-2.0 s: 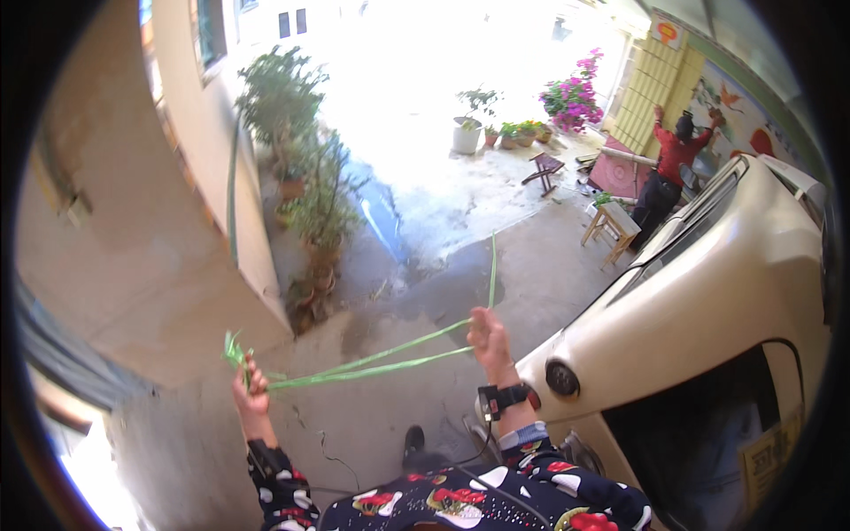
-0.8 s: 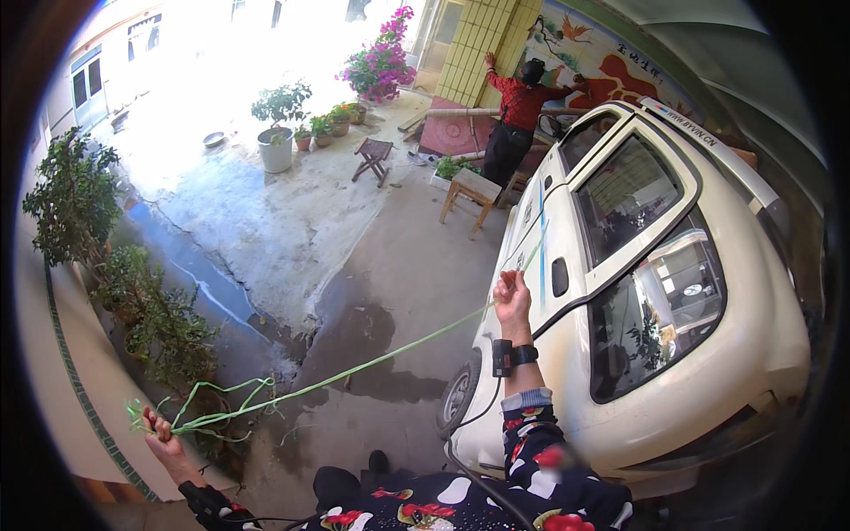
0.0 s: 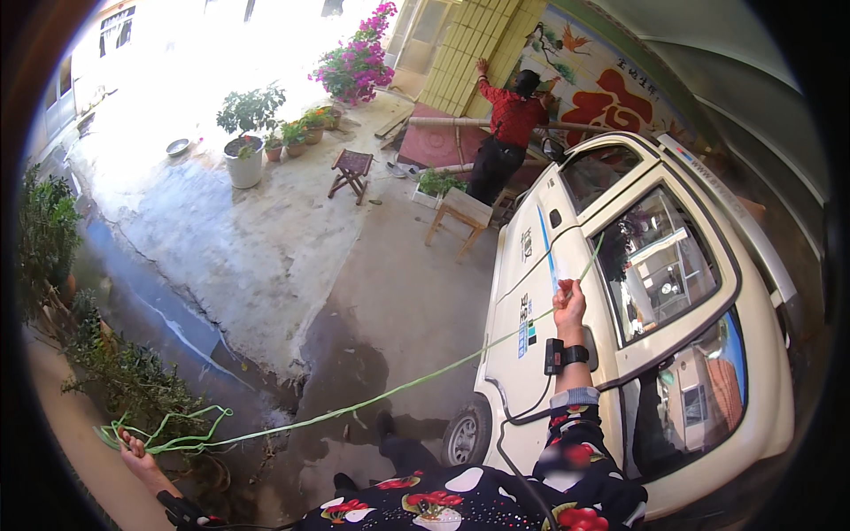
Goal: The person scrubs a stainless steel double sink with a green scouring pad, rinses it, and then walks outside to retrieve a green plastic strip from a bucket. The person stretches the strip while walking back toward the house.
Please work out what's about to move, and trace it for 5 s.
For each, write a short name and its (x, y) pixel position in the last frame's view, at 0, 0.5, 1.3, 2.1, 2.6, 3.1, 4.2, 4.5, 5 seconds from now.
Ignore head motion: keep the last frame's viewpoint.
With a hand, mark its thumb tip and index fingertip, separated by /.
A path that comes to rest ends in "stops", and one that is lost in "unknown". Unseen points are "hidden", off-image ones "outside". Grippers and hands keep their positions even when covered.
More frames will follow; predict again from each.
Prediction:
green plastic strip bundle: (352, 408) (356, 303) (306, 129) (153, 105) (155, 94) (144, 97) (155, 32) (151, 40) (145, 49)
left hand: (117, 435)/(119, 425) (88, 443)/(91, 434) (105, 220)/(111, 219) (153, 115)/(156, 117) (140, 121)/(140, 125) (90, 166)/(88, 168) (78, 133)/(80, 134) (90, 117)/(91, 117) (81, 120)/(82, 120)
right hand: (578, 279)/(567, 282) (536, 198)/(528, 201) (451, 75)/(445, 79) (165, 99)/(160, 107) (167, 78)/(167, 80) (200, 45)/(197, 48) (160, 31)/(160, 33) (156, 36)/(155, 39) (150, 50)/(149, 52)

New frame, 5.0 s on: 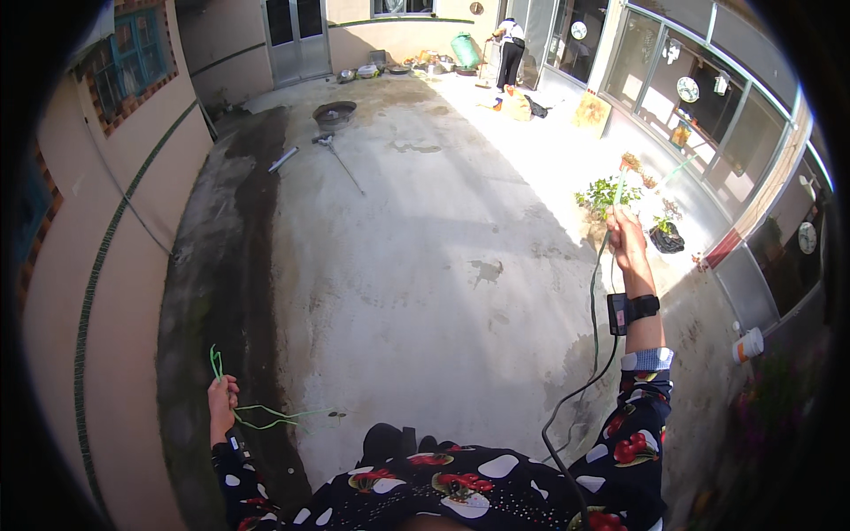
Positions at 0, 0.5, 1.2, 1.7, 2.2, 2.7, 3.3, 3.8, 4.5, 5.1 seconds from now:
green plastic strip bundle: (616, 212) (532, 128) (476, 87) (456, 76) (455, 66) (479, 71) (495, 70) (502, 68) (525, 58) (519, 58)
left hand: (225, 377)/(232, 380) (294, 226)/(298, 227) (395, 94)/(401, 97) (446, 80)/(447, 85) (453, 70)/(455, 73) (438, 83)/(436, 85) (420, 84)/(418, 85) (390, 100)/(389, 102) (422, 71)/(421, 74) (445, 67)/(444, 69)
right hand: (619, 205)/(610, 210) (528, 133)/(526, 143) (478, 86)/(473, 97) (454, 72)/(451, 77) (454, 60)/(451, 64) (513, 59)/(509, 61) (548, 63)/(544, 64) (551, 51)/(549, 52) (540, 43)/(538, 45) (532, 47)/(529, 48)

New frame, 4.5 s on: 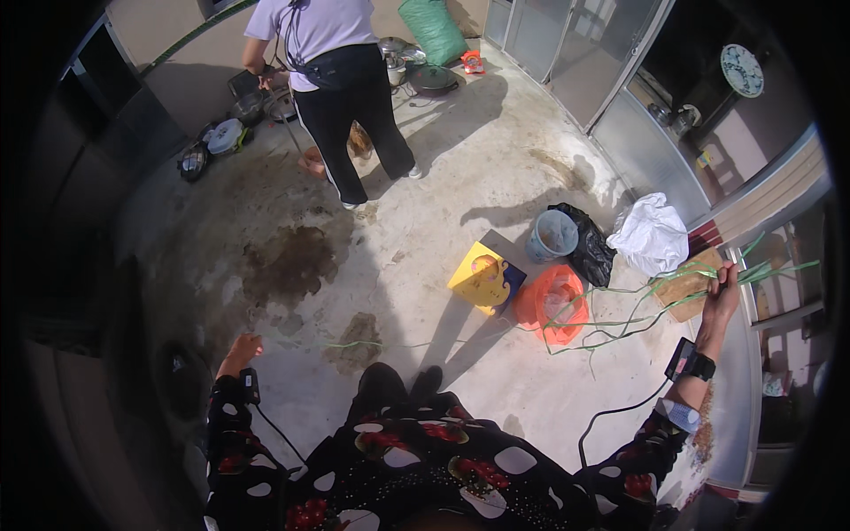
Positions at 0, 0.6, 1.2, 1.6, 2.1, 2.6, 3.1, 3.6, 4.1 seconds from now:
green plastic strip bundle: (651, 303) (618, 216) (594, 62) (539, 21) (550, 13) outside (511, 2) (537, 14) (561, 23)
mesh screen door: (598, 53) (598, 53) (598, 53) (598, 53) (598, 53) (598, 53) (598, 53) (634, 47) (666, 70)
left hand: (260, 340)/(262, 348) (337, 234)/(336, 239) (495, 91)/(498, 84) (540, 33)/(549, 39) (538, 15)/(540, 22) outside (514, 3)/(514, 6) (536, 13)/(534, 15) (564, 24)/(563, 26)
right hand: (738, 268)/(727, 267) (679, 180)/(670, 181) (612, 51)/(601, 54) (549, 11)/(541, 14) (562, 6)/(558, 9) (565, 15)/(561, 16) (576, 20)/(575, 23) (585, 27)/(583, 27) (640, 41)/(636, 40)

